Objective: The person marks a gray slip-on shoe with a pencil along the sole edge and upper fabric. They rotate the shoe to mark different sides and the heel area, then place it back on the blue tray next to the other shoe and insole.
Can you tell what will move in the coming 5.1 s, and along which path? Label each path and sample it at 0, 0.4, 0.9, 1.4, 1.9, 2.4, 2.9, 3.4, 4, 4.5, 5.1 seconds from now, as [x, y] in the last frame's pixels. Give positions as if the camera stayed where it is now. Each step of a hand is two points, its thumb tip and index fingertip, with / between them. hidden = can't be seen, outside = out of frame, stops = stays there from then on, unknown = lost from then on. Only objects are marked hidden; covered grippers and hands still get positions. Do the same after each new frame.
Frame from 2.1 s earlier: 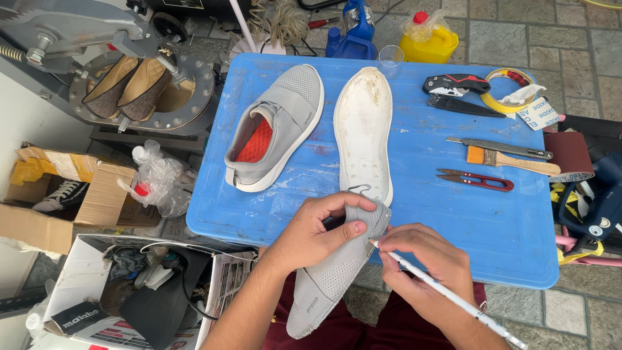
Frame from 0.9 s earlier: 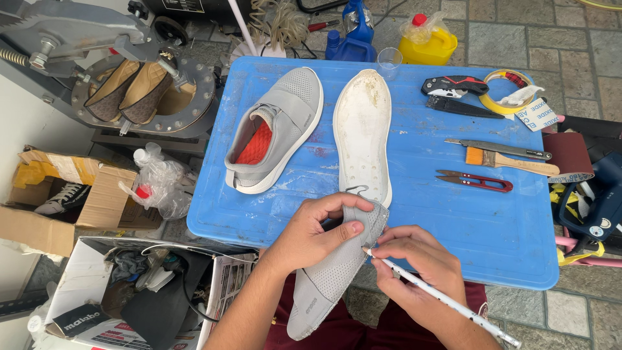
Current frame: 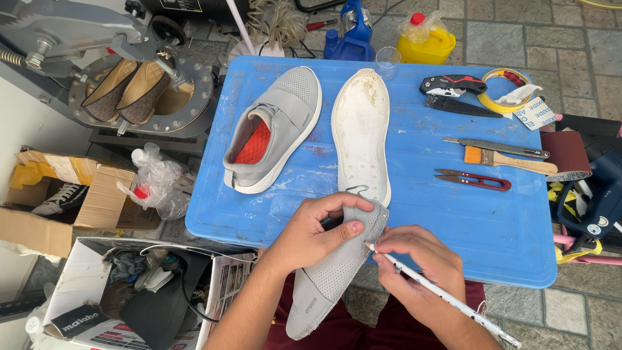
gray slip-on shoe upper without sole: [334, 266] [333, 267] [334, 266] [334, 265] [335, 265] [334, 265] [351, 245] [383, 229] [493, 201] [501, 229] [496, 230]
white patterned pencil: [443, 294] [444, 293] [447, 284] [453, 281] [450, 284] [460, 288] [430, 251] [482, 244] [596, 278] [584, 322] outside
white detached shoe sole: [361, 137] [361, 137] [361, 137] [361, 137] [361, 137] [361, 137] [361, 137] [361, 137] [356, 144] [356, 153] [360, 213]
left hand: [362, 227]/[369, 207] [361, 228]/[368, 207] [362, 227]/[369, 206] [362, 226]/[369, 205] [362, 226]/[369, 206] [362, 226]/[368, 206] [391, 205]/[395, 171] [318, 227]/[323, 208] [368, 238]/[344, 193] [340, 165]/[310, 121] [355, 237]/[335, 197]
right hand: [376, 258]/[379, 248] [374, 259]/[380, 252] [376, 253]/[381, 250] [383, 247]/[385, 244] [379, 247]/[382, 246] [400, 246]/[395, 236] [388, 236]/[419, 209] [444, 213]/[464, 204] [565, 240]/[590, 237] [530, 287]/[605, 275] [590, 262]/[606, 261]

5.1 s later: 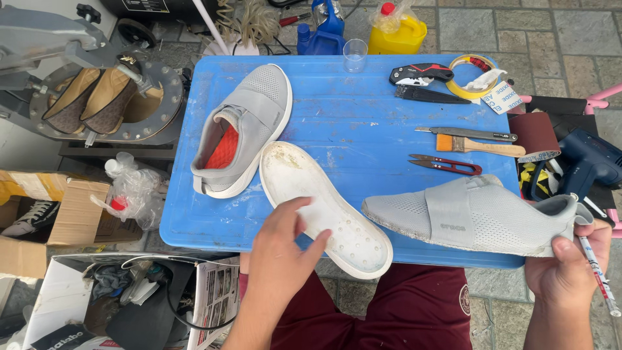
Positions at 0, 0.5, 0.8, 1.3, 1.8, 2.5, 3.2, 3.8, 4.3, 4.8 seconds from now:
gray slip-on shoe upper without sole: [471, 216] [417, 191] [369, 156] [351, 150] [356, 151] stops
white patterned pencil: [598, 272] [528, 217] [444, 160] [420, 281] [384, 282] [374, 284] [379, 284] [387, 280] [389, 283] [403, 277]
white detached shoe sole: [325, 209] [291, 190] stops
left hand: [330, 233]/[308, 194] [350, 233]/[344, 191] [339, 224]/[316, 171] [345, 215]/[324, 167] [348, 221]/[332, 175] [345, 220]/[331, 175] [350, 221]/[330, 175] stops
right hand: [558, 240]/[573, 238] [506, 193]/[523, 197] [427, 134]/[447, 133] [385, 252]/[373, 234] [344, 244]/[354, 238] [339, 243]/[347, 238] [343, 242]/[351, 236] [350, 237]/[356, 232] [346, 246]/[351, 239] [355, 235]/[362, 228]

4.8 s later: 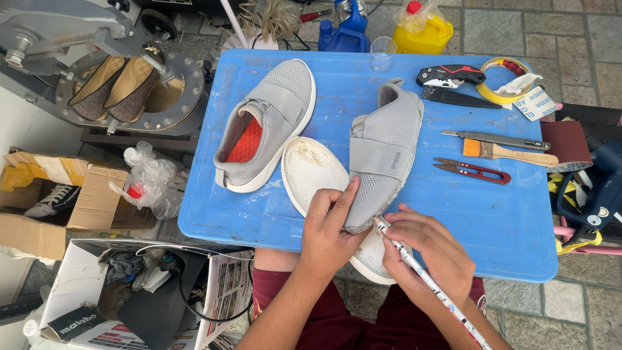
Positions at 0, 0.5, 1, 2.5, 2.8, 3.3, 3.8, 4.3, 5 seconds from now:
gray slip-on shoe upper without sole: [384, 154] [385, 154] [384, 154] [397, 147] [397, 147] [397, 147] [390, 147] [396, 152] [456, 156]
white patterned pencil: [432, 284] [432, 286] [453, 283] [421, 277] [421, 276] [424, 276] [470, 279] [489, 217] [515, 198]
left hand: [373, 223]/[356, 177] [375, 222]/[356, 177] [371, 224]/[358, 174] [371, 213]/[371, 171] [370, 212]/[371, 171] [370, 211]/[371, 171] [373, 205]/[363, 169] [372, 224]/[370, 169] [409, 255]/[416, 189]
right hand: [381, 237]/[390, 230] [379, 235]/[388, 230] [396, 237]/[402, 230] [374, 226]/[384, 219] [373, 225]/[384, 219] [375, 225]/[386, 219] [428, 221]/[422, 210] [451, 174]/[449, 161] [488, 165]/[474, 136]

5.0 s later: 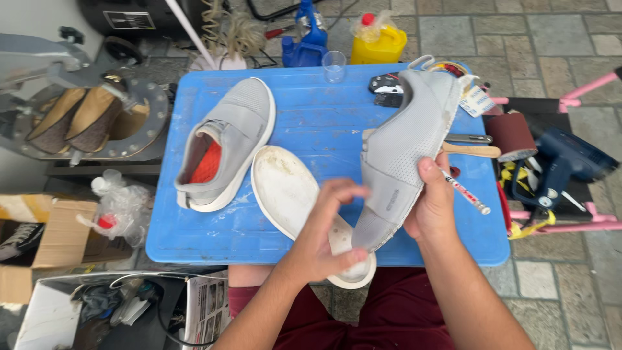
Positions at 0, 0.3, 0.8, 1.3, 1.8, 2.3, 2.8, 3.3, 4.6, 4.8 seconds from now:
gray slip-on shoe upper without sole: [404, 156] [424, 177] [417, 184] [373, 185] [359, 180] [359, 179] [359, 144] stops
white patterned pencil: [459, 189] [478, 209] [466, 222] [415, 222] [456, 222] [440, 224] [465, 171] [459, 181] stops
white detached shoe sole: [306, 212] [302, 214] [306, 208] [278, 161] stops
left hand: [366, 252]/[364, 189] [382, 224]/[365, 193] [323, 297]/[340, 281] [341, 210]/[332, 162] [363, 168]/[353, 159] [364, 192]/[361, 157] [369, 157]/[355, 128] stops
right hand: [429, 161]/[420, 135] [456, 175]/[441, 160] [453, 188]/[430, 168] [401, 191]/[386, 180] [428, 197]/[406, 188] [395, 205]/[395, 195] [404, 168]/[401, 161] [400, 172]/[398, 162] [394, 173]/[391, 165] [396, 173]/[392, 164]

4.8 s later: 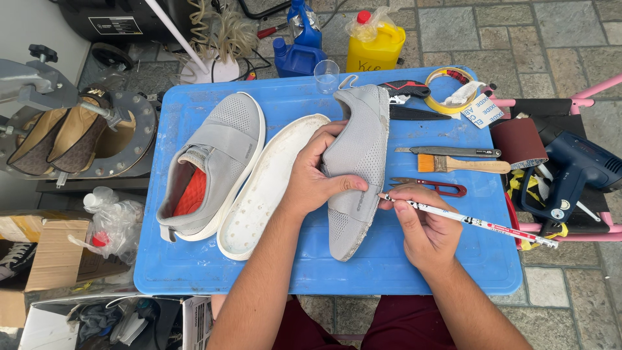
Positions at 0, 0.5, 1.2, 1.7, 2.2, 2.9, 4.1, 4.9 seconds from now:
white patterned pencil: [466, 220] [463, 226] [461, 229] [459, 229] [460, 230] [468, 241] [481, 242] [477, 231]
left hand: [367, 188]/[349, 157] [367, 187]/[349, 155] [368, 186]/[350, 153] [367, 185]/[352, 149] [368, 183]/[353, 146] [376, 177]/[351, 138] [378, 180]/[351, 142] [381, 180]/[354, 142]
right hand: [399, 206]/[394, 196] [394, 212]/[388, 203] [389, 215]/[385, 207] [389, 218]/[383, 209] [388, 220]/[383, 212] [404, 222]/[403, 212] [413, 223]/[415, 215] [408, 214]/[407, 205]

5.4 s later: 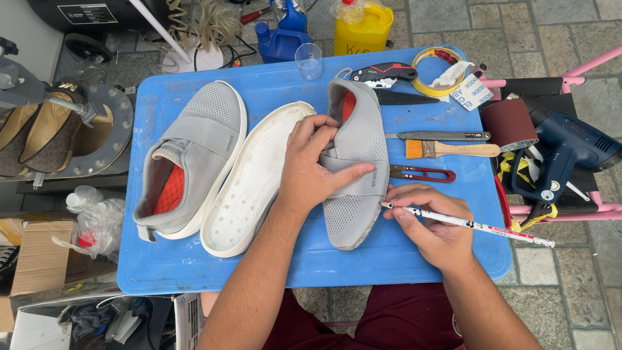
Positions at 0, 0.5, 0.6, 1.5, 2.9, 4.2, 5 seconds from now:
white patterned pencil: [467, 224] [478, 232] [481, 234] [478, 209] [467, 218] [470, 221] [482, 208]
left hand: [372, 173]/[344, 132] [373, 173]/[344, 132] [373, 172]/[344, 132] [374, 171]/[345, 133] [373, 172]/[344, 135] [373, 171]/[344, 134] [375, 153]/[342, 131]
right hand: [396, 210]/[395, 202] [405, 204]/[406, 195] [411, 207]/[410, 195] [399, 203]/[394, 194] [393, 216]/[385, 210] [396, 217]/[389, 209] [408, 205]/[400, 196]

